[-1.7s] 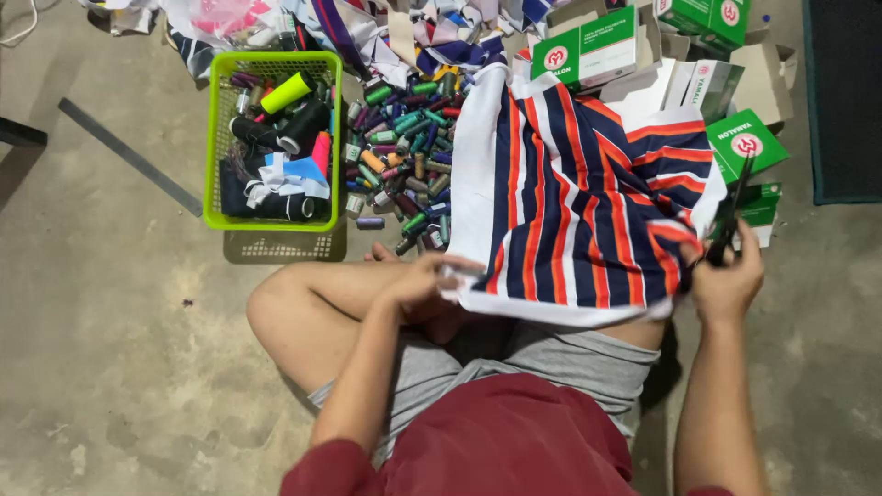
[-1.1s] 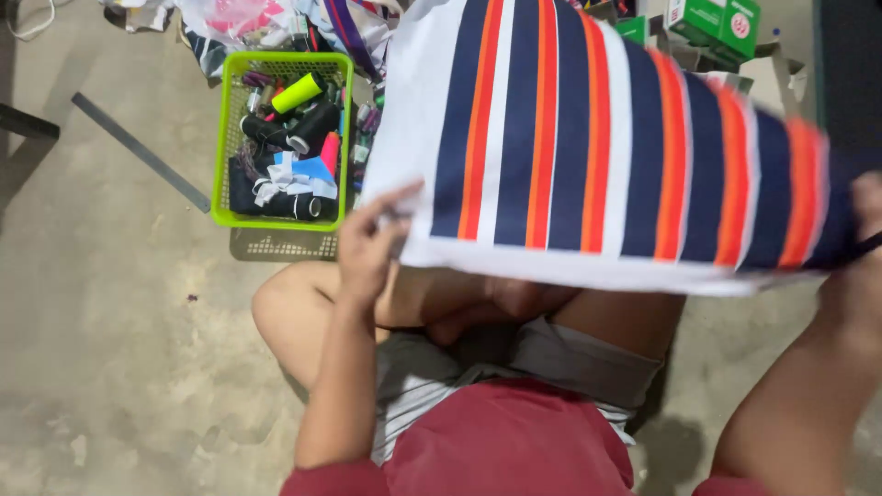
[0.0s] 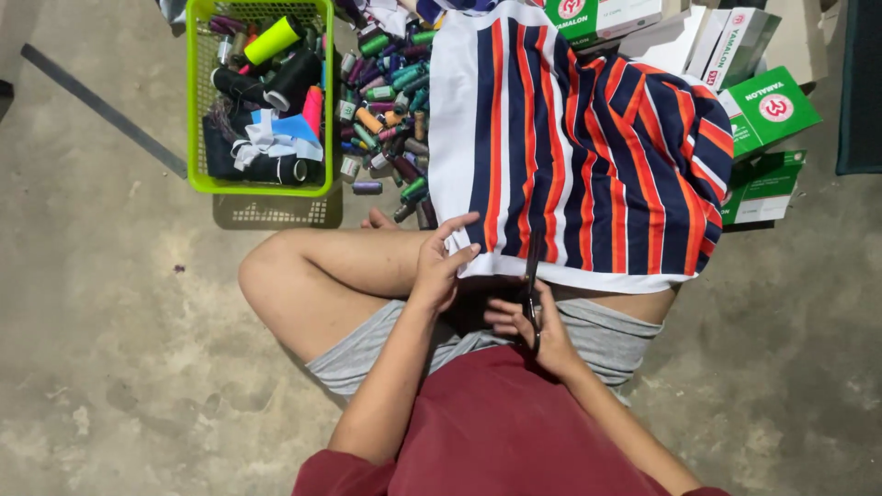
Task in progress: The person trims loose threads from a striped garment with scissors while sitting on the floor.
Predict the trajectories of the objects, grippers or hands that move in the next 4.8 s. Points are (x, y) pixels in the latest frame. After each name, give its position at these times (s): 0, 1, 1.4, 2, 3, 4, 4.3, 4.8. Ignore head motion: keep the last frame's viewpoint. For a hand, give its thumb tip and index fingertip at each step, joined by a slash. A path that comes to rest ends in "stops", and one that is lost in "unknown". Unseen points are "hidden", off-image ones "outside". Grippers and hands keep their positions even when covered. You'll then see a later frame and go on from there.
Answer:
navy, orange and white striped garment: (579, 158) (741, 17) (657, 111) (631, 188) stops
black scissors: (532, 289) hidden hidden (706, 304) (548, 369) (617, 325) (639, 290) (677, 279)
left hand: (481, 249)/(474, 219) outside (473, 228)/(441, 154) (494, 287)/(500, 240) (473, 262)/(465, 214) (470, 265)/(466, 215) (472, 277)/(468, 226) (486, 291)/(486, 242)

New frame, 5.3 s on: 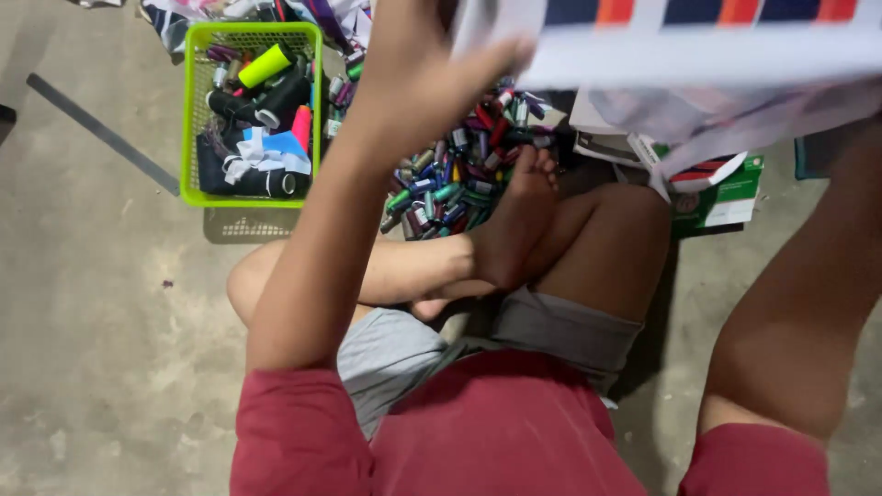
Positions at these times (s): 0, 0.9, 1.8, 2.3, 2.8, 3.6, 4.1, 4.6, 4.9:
navy, orange and white striped garment: (675, 62) (556, 163) (554, 169) (558, 173) (553, 172) (555, 175) (557, 174) (559, 182) (563, 185)
black scissors: (647, 267) (644, 259) (639, 276) (656, 274) (689, 271) (695, 271) (693, 274) (679, 289) (678, 298)
right hand: (865, 67)/(852, 90) (597, 276)/(635, 253) (583, 283)/(628, 264) (599, 276)/(649, 258) (623, 275)/(671, 259) (625, 277)/(674, 260) (626, 281)/(673, 264) (625, 300)/(663, 279) (635, 306)/(680, 293)

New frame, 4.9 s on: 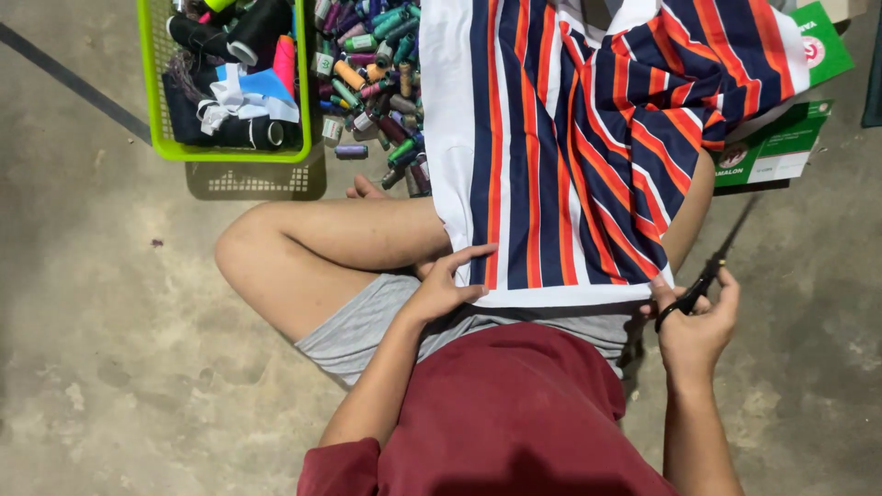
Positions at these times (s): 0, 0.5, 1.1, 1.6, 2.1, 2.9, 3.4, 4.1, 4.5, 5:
navy, orange and white striped garment: (590, 138) (586, 143) (588, 134) (604, 110) (599, 104) (592, 111) (590, 114) (587, 118) stops
black scissors: (710, 271) (696, 290) (549, 317) (537, 314) (523, 301) (512, 300) (518, 306) (527, 316) stops
left hand: (486, 290)/(495, 245) (489, 286)/(496, 240) (503, 252)/(483, 192) (504, 208)/(467, 137) (490, 205)/(450, 136) (472, 220)/(454, 175) (482, 225)/(444, 164) (490, 222)/(458, 166) (487, 223)/(444, 162) (486, 227)/(436, 162)
right hand: (660, 279)/(712, 266) (666, 311)/(677, 265) (551, 364)/(526, 308) (535, 361)/(510, 301) (518, 347)/(496, 299) (515, 338)/(488, 309) (517, 350)/(493, 314) (519, 353)/(502, 314) (532, 371)/(502, 329) (527, 363)/(501, 325)

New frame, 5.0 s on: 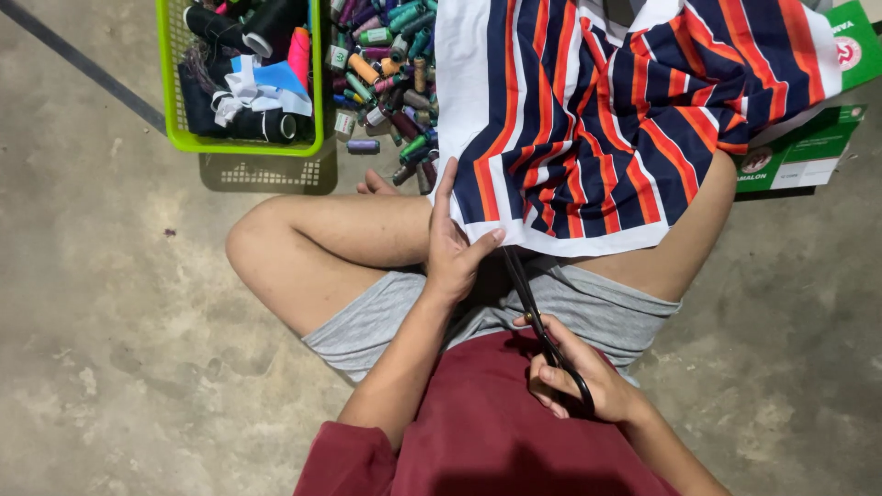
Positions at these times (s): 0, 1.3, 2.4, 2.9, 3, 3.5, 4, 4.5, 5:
navy, orange and white striped garment: (606, 117) (607, 121) (619, 117) (724, 4) outside (645, 117) (638, 124) stops
black scissors: (537, 325) (540, 326) (688, 199) (766, 236) (782, 243) (863, 282) (711, 287) (564, 321) (555, 311)
left hand: (501, 229)/(452, 161) (516, 243)/(462, 166) (457, 204)/(463, 187) outside outside (511, 241)/(526, 215) (530, 245)/(538, 229) (536, 239)/(530, 182) (538, 235)/(520, 170)
right hand: (537, 369)/(512, 329) (525, 369)/(516, 310) (640, 218)/(695, 186) outside unknown

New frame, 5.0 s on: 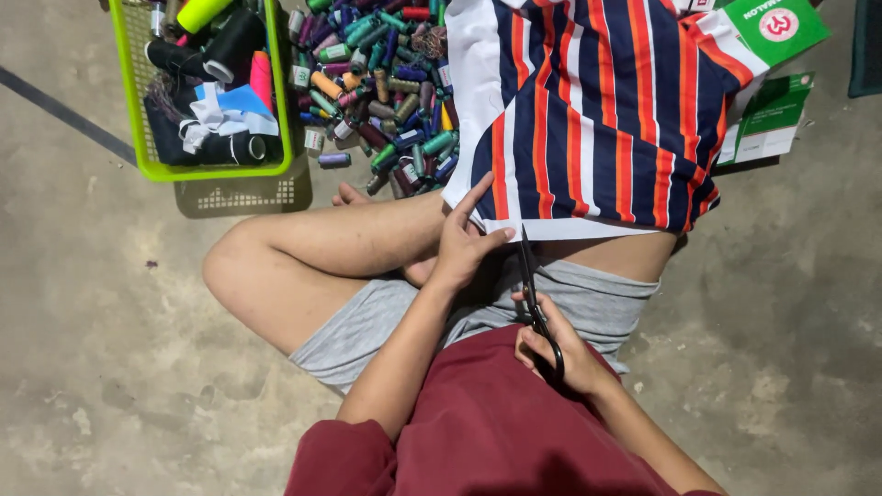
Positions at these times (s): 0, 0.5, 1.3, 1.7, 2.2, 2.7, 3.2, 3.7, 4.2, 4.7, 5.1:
left hand: (508, 230)/(484, 168) (513, 234)/(484, 172) (512, 240)/(486, 176) (501, 232)/(494, 198) (512, 240)/(491, 181) (510, 247)/(490, 183) (504, 247)/(484, 184) stops

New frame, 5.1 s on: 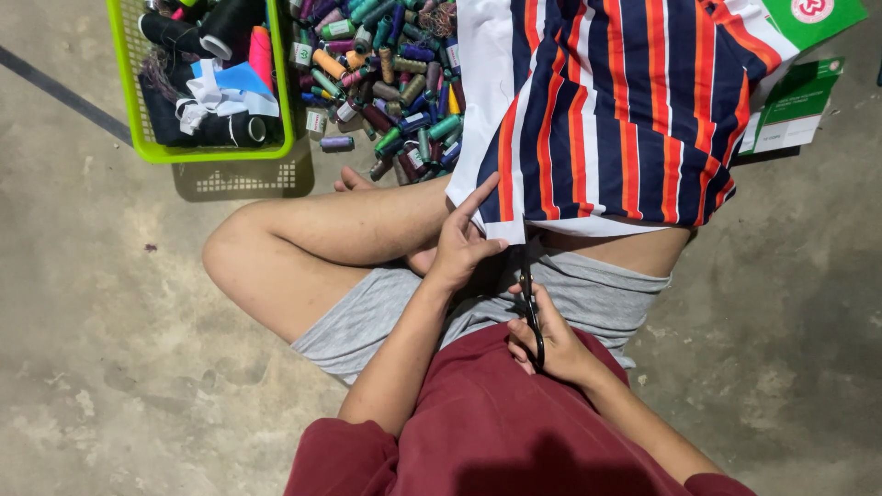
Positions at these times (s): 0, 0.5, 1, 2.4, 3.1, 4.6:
left hand: (506, 239)/(492, 170) (504, 206)/(492, 154) (498, 214)/(480, 153) (502, 235)/(467, 169) (505, 242)/(468, 177) (503, 225)/(500, 196)
right hand: (513, 321)/(507, 293) (532, 328)/(516, 299) (530, 318)/(512, 294) (508, 315)/(502, 287) (511, 314)/(504, 284) (514, 310)/(500, 284)

